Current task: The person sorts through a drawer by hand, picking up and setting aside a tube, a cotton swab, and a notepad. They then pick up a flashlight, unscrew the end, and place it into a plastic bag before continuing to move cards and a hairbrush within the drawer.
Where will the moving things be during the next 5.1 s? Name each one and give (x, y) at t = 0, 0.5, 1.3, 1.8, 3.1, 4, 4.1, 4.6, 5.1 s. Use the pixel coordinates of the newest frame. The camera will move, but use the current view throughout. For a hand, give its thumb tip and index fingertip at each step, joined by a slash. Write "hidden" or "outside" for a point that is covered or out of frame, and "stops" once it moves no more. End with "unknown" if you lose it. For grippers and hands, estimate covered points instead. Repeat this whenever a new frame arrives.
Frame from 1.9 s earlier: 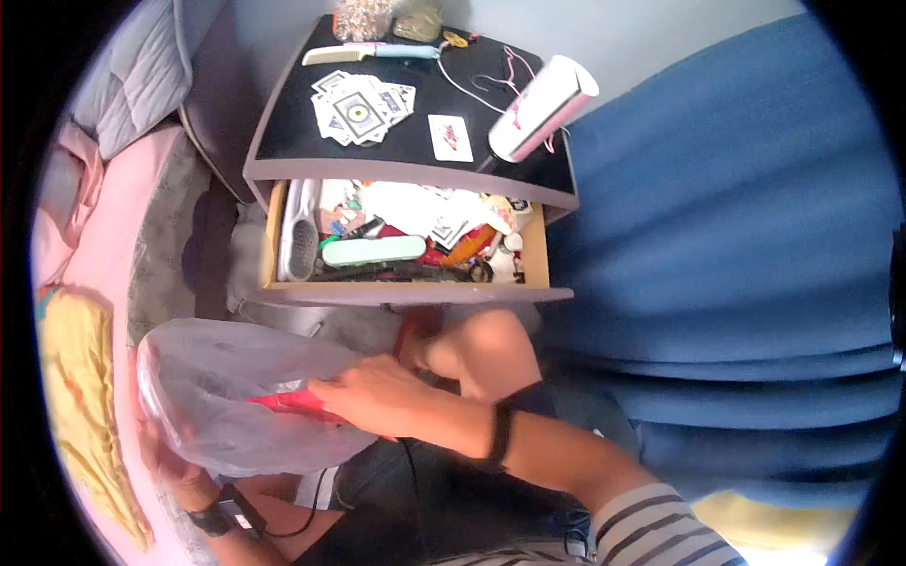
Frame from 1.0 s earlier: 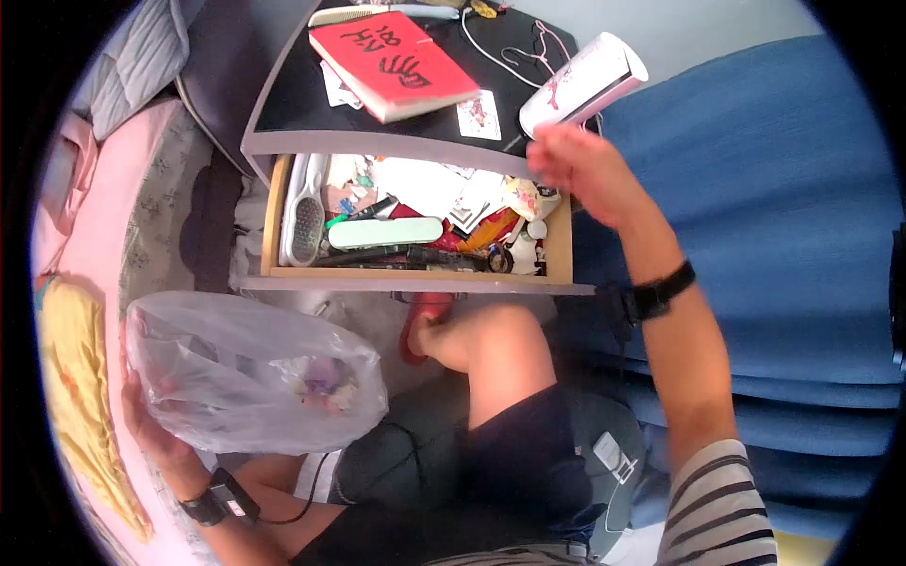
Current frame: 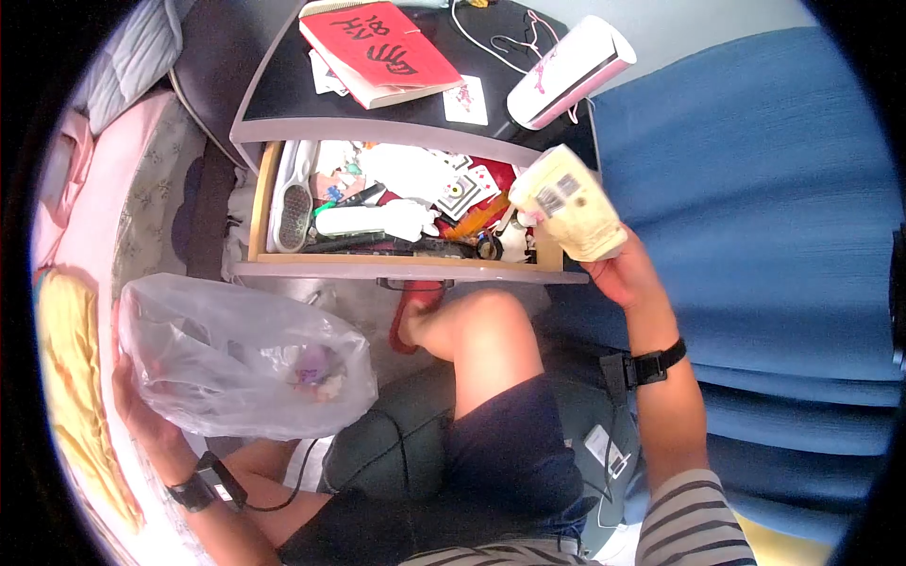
translucent plastic bag: (246, 357) (227, 369) (248, 355) (247, 361) (248, 356) stops
yellow plastic packet: (569, 204) (494, 160) hidden hidden hidden hidden hidden hidden hidden
crumpled paper scraps and wrappers: (514, 241) (514, 241) (514, 241) (514, 241) (498, 228) (513, 214) (510, 216) (510, 196) (516, 220)
left hand: (123, 359)/(127, 307) (113, 377)/(114, 319) (118, 357)/(127, 326) (117, 371)/(121, 346) (117, 374)/(127, 344) (121, 365)/(131, 338) (123, 365)/(126, 341) (117, 353)/(125, 330) (120, 354)/(128, 329)
right hand: (602, 214)/(576, 199) (559, 168)/(549, 148) (527, 230)/(523, 208) (510, 215)/(513, 208) (505, 225)/(495, 226) (511, 224)/(514, 211) (511, 230)/(513, 211) (515, 208)/(518, 202) (531, 228)/(514, 217)

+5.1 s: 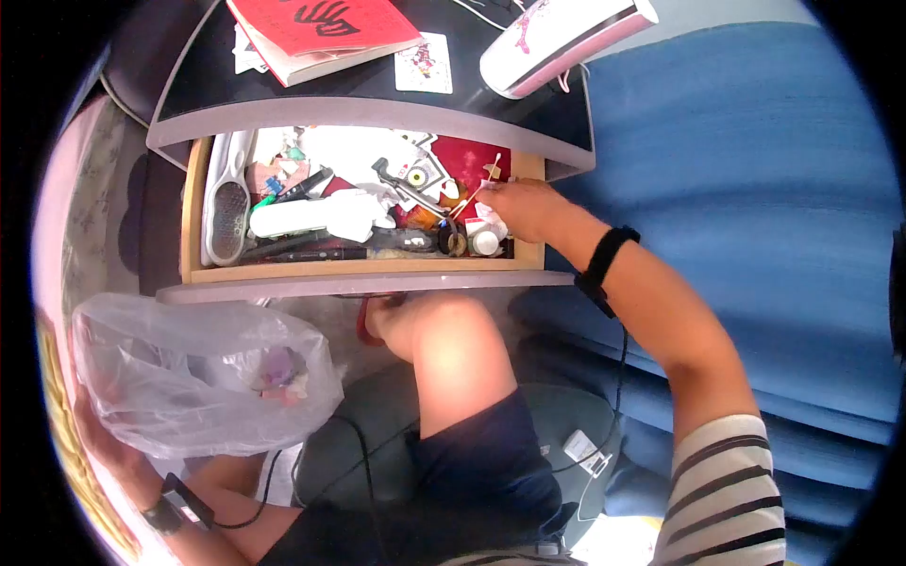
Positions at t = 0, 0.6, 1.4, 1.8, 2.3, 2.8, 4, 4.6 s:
translucent plastic bag: (207, 375) (206, 375) (200, 377) (196, 383) (165, 440) (168, 427) (191, 390) (153, 429)
crumpled paper scraps and wrappers: (488, 207) (480, 218) (493, 214) (494, 188) (267, 340) (243, 377) (255, 371) (255, 371)
white and blue ointment tube: hidden hidden hidden hidden (480, 196) (480, 196) (468, 220) (391, 251)
left hand: (83, 396)/(85, 368) (81, 403)/(84, 376) (82, 400)/(86, 366) (80, 405)/(85, 358) (108, 502)/(72, 389) (105, 500)/(86, 458) (84, 446)/(74, 384) unknown
right hand: (506, 216)/(486, 202) (486, 219)/(482, 212) (488, 235)/(482, 233) (494, 198)/(493, 186) (214, 407)/(232, 421) (243, 459)/(252, 447) (478, 252)/(470, 238) (385, 299)/(368, 265)

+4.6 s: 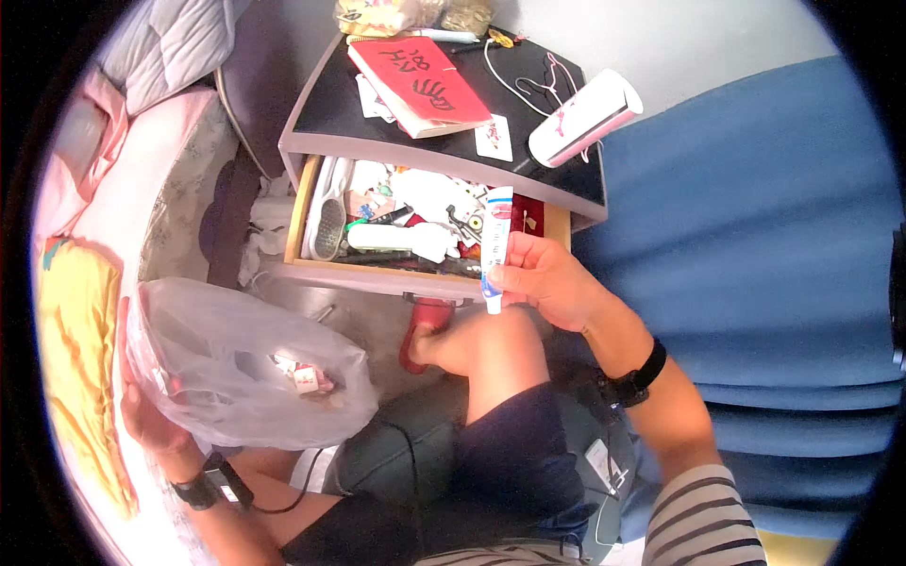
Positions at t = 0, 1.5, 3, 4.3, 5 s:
translucent plastic bag: (249, 364) (250, 365) (259, 364) (279, 347) (273, 325)
white and blue ointment tube: (495, 248) (476, 276) (534, 216) hidden hidden
left hand: (130, 389)/(132, 304) (133, 386)/(136, 300) (131, 375)/(129, 331) (156, 338)/(161, 288) (160, 335)/(170, 278)
right hand: (493, 272)/(478, 256) (473, 242)/(441, 276) (534, 257)/(536, 255) (487, 236)/(497, 234) (441, 177)/(455, 165)

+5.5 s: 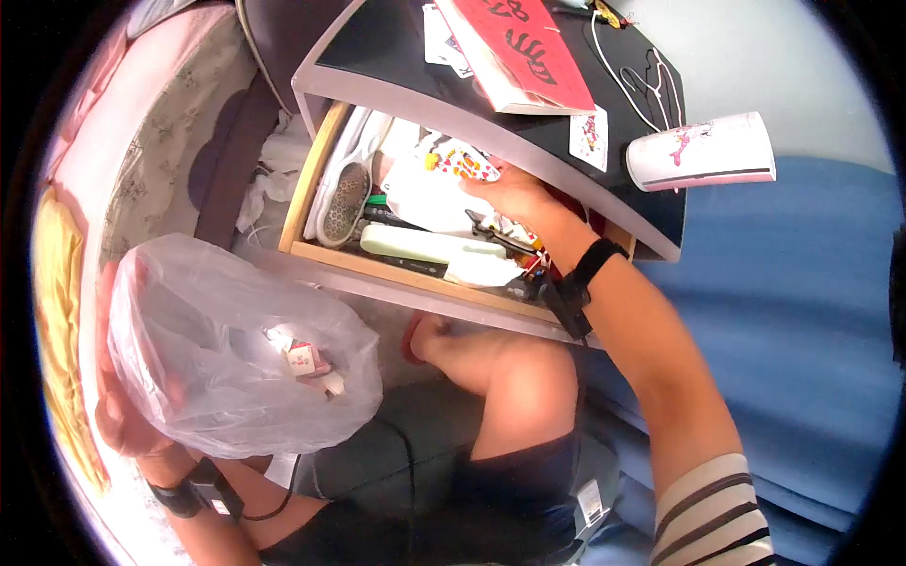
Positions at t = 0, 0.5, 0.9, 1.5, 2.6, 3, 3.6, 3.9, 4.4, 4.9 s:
translucent plastic bag: (243, 348) (226, 348) (213, 357) (183, 406) (208, 403) (228, 396) (248, 374) (256, 369) (270, 359) (256, 362)
rainbow notepad with white back: (432, 198) (432, 198) (422, 205) (474, 197) (581, 285) (579, 47) (524, 36) stops
left hand: (103, 397)/(116, 268) (100, 397)/(121, 269) (102, 403)/(116, 267) (81, 447)/(92, 293) (83, 447)/(85, 298) (88, 444)/(91, 292) (92, 423)/(97, 289) (93, 409)/(100, 279) (104, 392)/(111, 266) (104, 397)/(113, 270)
right hand: (464, 185)/(483, 165) (440, 181)/(461, 138) (432, 234)/(419, 170) (545, 190)/(549, 181) (626, 292)/(630, 284) (687, 150)/(691, 121) (553, 269)/(555, 249) (552, 273)/(554, 246) (549, 266)/(551, 259) (495, 265)/(485, 242)

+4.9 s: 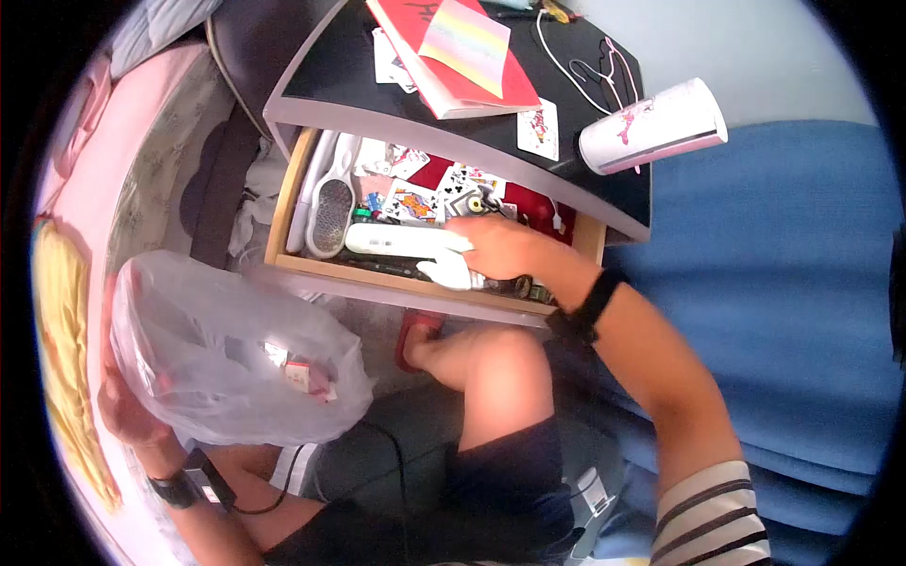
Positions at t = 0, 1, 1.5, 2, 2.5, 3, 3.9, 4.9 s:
translucent plastic bag: (241, 354) (214, 360) (226, 392) (245, 352) (223, 394) outside outside outside
long mint green case: (408, 241) (513, 228) (551, 224) stops
crumpled white tissue: (450, 272) (490, 239) (283, 365) (283, 365) (283, 365) (283, 365) hidden hidden
dark metal flashlight: hidden (455, 273) (460, 272) (463, 271) (486, 279) (413, 491) (334, 544) outside
left hand: (110, 378)/(119, 281) (98, 403)/(109, 292) (96, 454)/(102, 329) (102, 413)/(121, 288) (105, 429)/(112, 302) (111, 503)/(103, 400) outside/(330, 556) outside
right hand: (460, 260)/(450, 241) (497, 261)/(491, 236) (413, 303)/(404, 294) (511, 291)/(513, 279) (553, 290)/(556, 303) (536, 517)/(524, 494) outside (480, 559)/(397, 530)

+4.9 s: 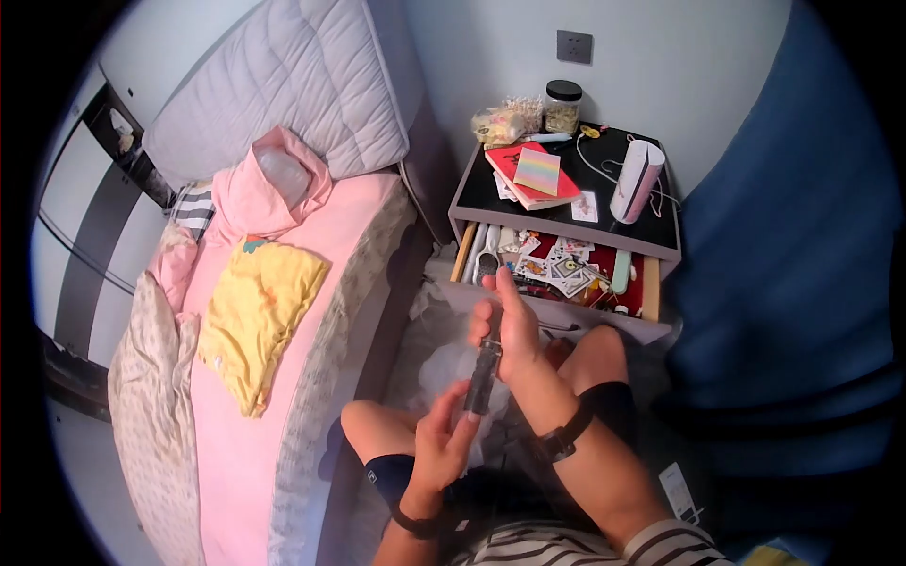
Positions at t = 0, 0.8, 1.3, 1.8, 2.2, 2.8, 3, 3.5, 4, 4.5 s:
dark metal flashlight: (484, 371) (483, 380) (483, 378) (482, 381) (439, 389) (398, 383) stops
left hand: (473, 414)/(468, 385) (474, 429)/(466, 394) (471, 431)/(464, 392) (470, 439)/(462, 395) (470, 411)/(475, 398) (388, 364)/(417, 402) (391, 375)/(413, 387) (402, 374)/(414, 395) (405, 373)/(416, 391) (409, 376)/(420, 393)
right hand: (505, 272)/(487, 284) (501, 292)/(468, 286) (501, 290)/(466, 289) (497, 295)/(463, 296) (415, 341)/(407, 351) (421, 476)/(443, 470) (417, 475)/(438, 469) (419, 477)/(434, 470) (418, 479)/(434, 472) (423, 480)/(427, 467)

